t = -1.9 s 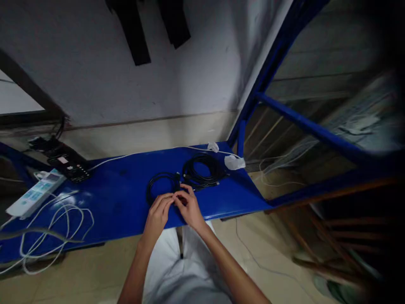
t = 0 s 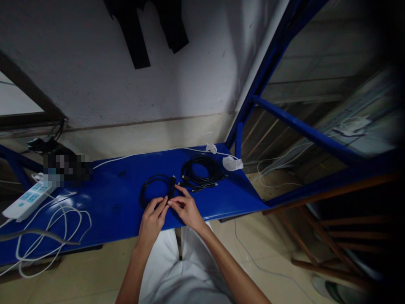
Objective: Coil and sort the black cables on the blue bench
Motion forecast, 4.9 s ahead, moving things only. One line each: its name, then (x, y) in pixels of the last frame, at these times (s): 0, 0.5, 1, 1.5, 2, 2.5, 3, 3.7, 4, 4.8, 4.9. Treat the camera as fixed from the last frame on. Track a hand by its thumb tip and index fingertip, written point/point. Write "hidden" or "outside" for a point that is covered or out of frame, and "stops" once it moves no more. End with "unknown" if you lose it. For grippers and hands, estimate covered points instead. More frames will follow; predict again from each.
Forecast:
coiled black cable: (156, 193) (151, 191) (151, 192) (151, 192) (149, 192) (122, 200) stops
coiled black cable: (202, 171) (202, 171) (202, 171) (202, 171) (202, 171) (202, 170) (202, 171) (207, 155) (165, 191) (167, 201) (167, 200)
left hand: (168, 207)/(170, 196) (157, 210)/(159, 200) (120, 210)/(117, 205) (129, 206)/(129, 201) (156, 204)/(158, 198) (122, 215)/(123, 209) (133, 212)/(135, 203) (149, 214)/(151, 204) (155, 208)/(164, 200) (156, 211)/(160, 208) (157, 209)/(160, 207)
right hand: (169, 202)/(168, 203) (171, 200)/(170, 202) (170, 201)/(171, 204) (170, 201)/(170, 204) (176, 199)/(174, 197) (204, 183)/(201, 180) (204, 179)/(202, 177) (207, 174)/(202, 169) (178, 211)/(166, 204) (170, 193)/(169, 176) (167, 187)/(166, 176)

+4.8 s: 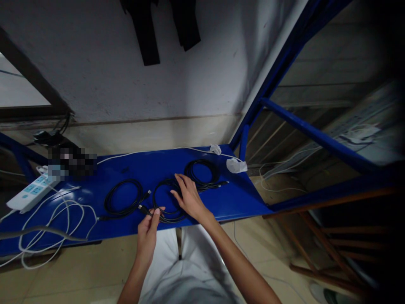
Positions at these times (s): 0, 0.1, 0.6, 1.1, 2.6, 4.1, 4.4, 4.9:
coiled black cable: (170, 200) (170, 200) (169, 199) (169, 194) (168, 187) stops
left hand: (159, 210)/(162, 207) (160, 208)/(163, 205) (140, 215)/(138, 219) (164, 171)/(167, 169) stops
right hand: (172, 192)/(173, 176) (170, 186)/(169, 176) (168, 183)/(164, 181) (164, 174)/(169, 181) (166, 170)/(167, 169) stops

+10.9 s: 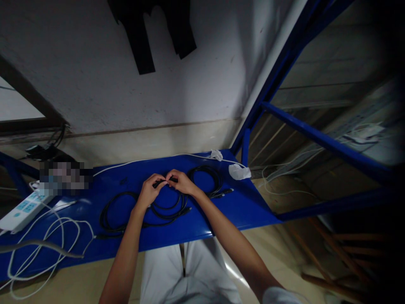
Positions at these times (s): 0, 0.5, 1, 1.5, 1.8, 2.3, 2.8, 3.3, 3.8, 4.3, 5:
coiled black cable: (118, 211) (118, 211) (118, 211) (118, 211) (118, 211) (118, 211) (144, 207) (153, 203) stops
coiled black cable: (168, 198) (167, 198) (167, 199) (166, 208) (162, 218) (118, 210) (144, 205) (153, 202) stops
left hand: (167, 182)/(166, 180) (167, 180)/(166, 179) (167, 182)/(164, 181) (166, 192)/(164, 190) (160, 197)/(159, 197) (115, 194)/(111, 193) (140, 191)/(138, 188) (106, 185)/(104, 181) (98, 186)/(95, 182) (99, 188)/(95, 184) (109, 193)/(108, 190)
right hand: (169, 182)/(167, 181) (166, 217)/(168, 201) (167, 224)/(168, 214) (166, 237)/(170, 227) (160, 249)/(165, 241) (116, 235)/(121, 226) (142, 233)/(148, 220) (154, 231)/(156, 208) (192, 220)/(192, 208) (198, 215)/(196, 205) (211, 202)/(207, 195)

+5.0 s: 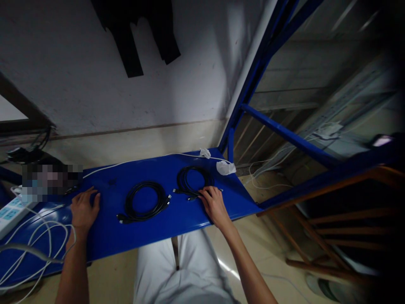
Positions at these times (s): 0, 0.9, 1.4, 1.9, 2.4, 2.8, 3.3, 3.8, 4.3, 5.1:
coiled black cable: (194, 180) (212, 161) (199, 170) (173, 208) (145, 210) (146, 190) (145, 194) (145, 192) (153, 193) (154, 192)
left hand: (99, 194)/(98, 192) (123, 211)/(123, 202) (183, 215)/(186, 208) (173, 225)/(182, 222) (136, 219)/(138, 208) (134, 208)/(138, 200) (133, 186)/(135, 183) (135, 183)/(138, 184) (140, 180)/(142, 180) (110, 185)/(109, 183)
right hand: (201, 196)/(197, 190) (213, 182)/(209, 176) (203, 192)/(198, 185) (186, 222)/(180, 218) (147, 223)/(153, 225) (147, 207)/(146, 202) (148, 212)/(142, 213) (146, 220)/(149, 206) (151, 177)/(152, 179) (155, 174)/(153, 174)

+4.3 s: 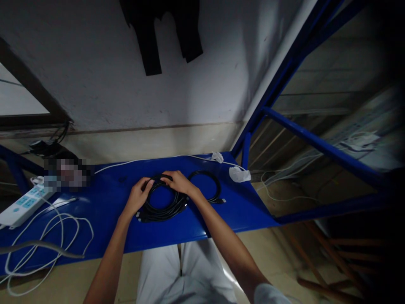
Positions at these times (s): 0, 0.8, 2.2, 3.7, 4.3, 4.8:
left hand: (150, 180)/(152, 180) (120, 183)/(119, 181) (164, 177)/(163, 176) stops
right hand: (161, 178)/(161, 180) (165, 176)/(162, 176) (167, 176)/(162, 173) (167, 175)/(167, 176) (170, 172)/(167, 173) (170, 172)/(168, 172)

